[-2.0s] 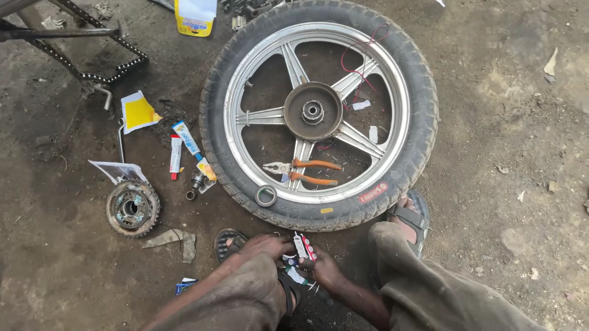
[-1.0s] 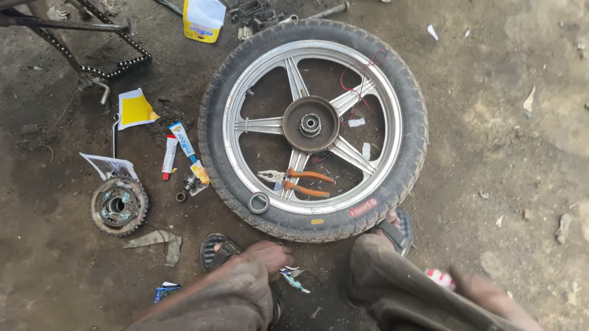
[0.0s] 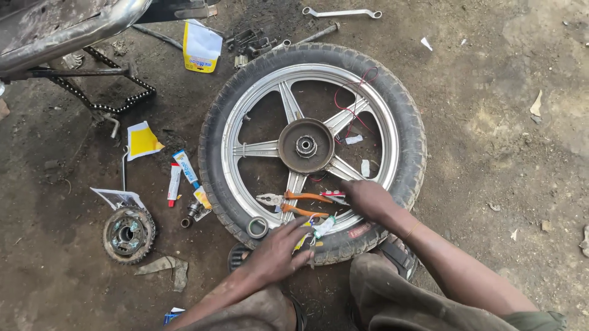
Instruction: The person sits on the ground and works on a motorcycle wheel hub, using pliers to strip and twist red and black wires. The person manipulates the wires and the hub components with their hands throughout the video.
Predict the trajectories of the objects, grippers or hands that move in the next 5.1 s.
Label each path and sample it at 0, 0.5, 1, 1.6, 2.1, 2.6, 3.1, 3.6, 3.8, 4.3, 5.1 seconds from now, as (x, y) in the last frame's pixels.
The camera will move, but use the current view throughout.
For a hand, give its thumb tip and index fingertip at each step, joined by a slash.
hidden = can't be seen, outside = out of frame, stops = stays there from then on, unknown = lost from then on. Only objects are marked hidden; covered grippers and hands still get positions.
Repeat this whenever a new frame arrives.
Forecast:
red LED module with white leads: (333, 194) (303, 188) (302, 194) (317, 212) (327, 236) (269, 220) (278, 244) (267, 228) (273, 197) (319, 178) (319, 198)
white-backed green LED module: (324, 226) (337, 200) stops
thin red wire: (352, 97) (348, 99) (335, 170) (358, 286) (356, 280) (274, 269) (296, 235) (289, 251) (280, 244) (299, 289) (273, 242)
left hand: (312, 253)/(313, 228) (315, 193)/(316, 192) (308, 192)/(311, 193) (327, 217)/(328, 217) (333, 245)/(324, 246) (269, 232)/(276, 222) (277, 251)/(285, 245) (266, 237)/(269, 230) (270, 203)/(266, 204) (328, 175)/(331, 176) (327, 194)/(329, 199)
right hand: (345, 191)/(349, 199) (339, 138)/(346, 132) (316, 195)/(310, 191) (308, 259)/(296, 265) (335, 156)/(339, 158) (337, 161)/(340, 157) (334, 171)/(333, 161) (336, 186)/(324, 176) (334, 186)/(325, 177) (336, 181)/(337, 176) (340, 189)/(337, 185)

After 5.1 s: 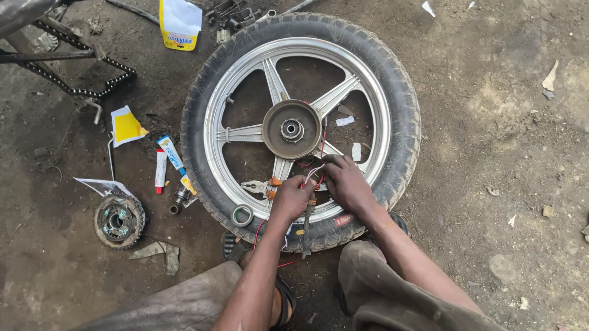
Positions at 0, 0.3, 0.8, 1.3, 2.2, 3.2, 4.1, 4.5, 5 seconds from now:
red LED module with white leads: (303, 185) (296, 178) (300, 183) (307, 186) (319, 192) (312, 193) hidden hidden hidden
thin red wire: (260, 228) (256, 229) (254, 232) (323, 166) (333, 163) (328, 178) (343, 164) (347, 157) (349, 156)
left hand: (311, 181)/(314, 186) (304, 174)/(309, 177) (313, 183)/(313, 180) (317, 187)/(319, 185) (329, 195)/(330, 192) (321, 199)/(320, 201) (331, 140)/(338, 142) (341, 138)/(346, 139) (343, 137)/(349, 141)
right hand: (325, 176)/(321, 172) (321, 178)/(315, 171) (322, 165)/(316, 161) (320, 130)/(321, 118) (323, 134)/(316, 125) (325, 148)/(326, 148) (339, 143)/(342, 144) (343, 138)/(345, 140) (342, 135)/(345, 137)

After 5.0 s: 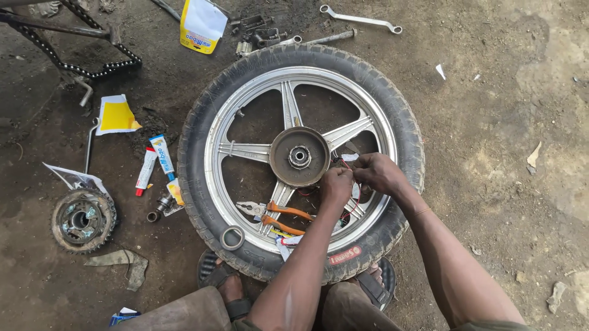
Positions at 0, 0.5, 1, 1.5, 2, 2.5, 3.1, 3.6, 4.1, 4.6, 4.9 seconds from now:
left hand: (350, 175)/(355, 180) (349, 174)/(352, 179) (349, 173)/(353, 179) (348, 174)/(351, 176) (345, 174)/(348, 180) stops

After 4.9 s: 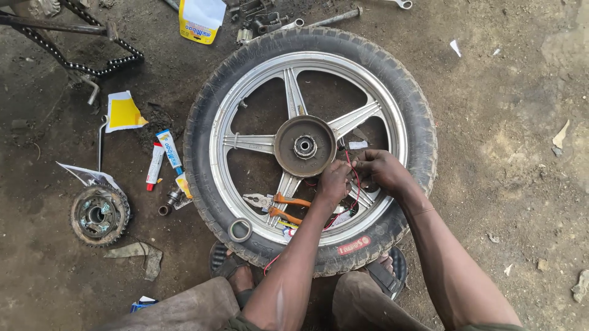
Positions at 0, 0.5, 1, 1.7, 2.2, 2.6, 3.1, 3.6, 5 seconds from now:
thin red wire: (358, 187) (358, 194) (355, 189) (274, 259) stops
left hand: (350, 167)/(352, 169) (348, 166)/(348, 169) (349, 169)/(352, 169) (351, 170)/(354, 172) (343, 171)/(348, 171) (343, 169)/(350, 171) (343, 170)/(349, 170) (340, 175)/(345, 174) (340, 177)/(345, 177)

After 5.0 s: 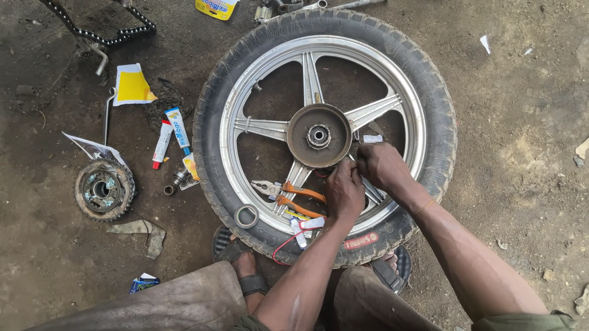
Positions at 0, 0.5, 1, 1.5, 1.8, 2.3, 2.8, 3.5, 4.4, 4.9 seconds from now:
thin red wire: (281, 246) (283, 245) (282, 245) (362, 187) (367, 187) (368, 187) (360, 155) stops

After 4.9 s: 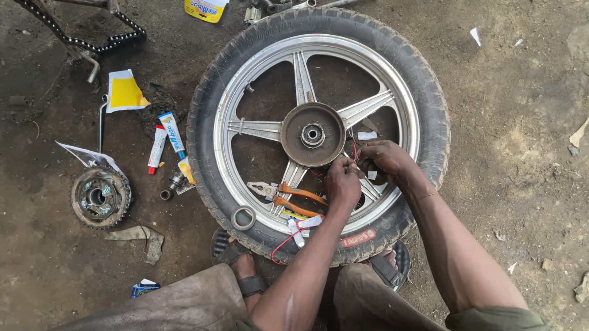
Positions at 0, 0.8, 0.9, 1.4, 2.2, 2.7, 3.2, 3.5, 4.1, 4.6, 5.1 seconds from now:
red LED module with white leads: hidden hidden hidden hidden hidden (329, 199) (332, 201) (337, 204) (346, 209) (352, 206) (351, 211)
thin red wire: (355, 152) (358, 153) (357, 152) (354, 153) (354, 155) (359, 177) (360, 178) (359, 172) (362, 172) (362, 161) (365, 180)
left hand: (352, 167)/(358, 167) (352, 167)/(357, 167) (352, 167)/(356, 166) (352, 166)/(357, 166) (357, 168)/(360, 168) (300, 177)/(302, 178) (322, 192)/(325, 194) (351, 212)/(352, 196) (345, 171)/(349, 167) (357, 165)/(361, 161) (336, 173)/(340, 170)
right hand: (360, 157)/(357, 159) (368, 161)/(366, 162) (364, 162)/(363, 161) (360, 163)/(357, 161) (371, 151)/(365, 156) (340, 215)/(333, 205) (341, 209)/(341, 197) (353, 199)/(357, 190) (364, 166)/(367, 154) (361, 166)/(367, 154) (365, 167)/(364, 161)

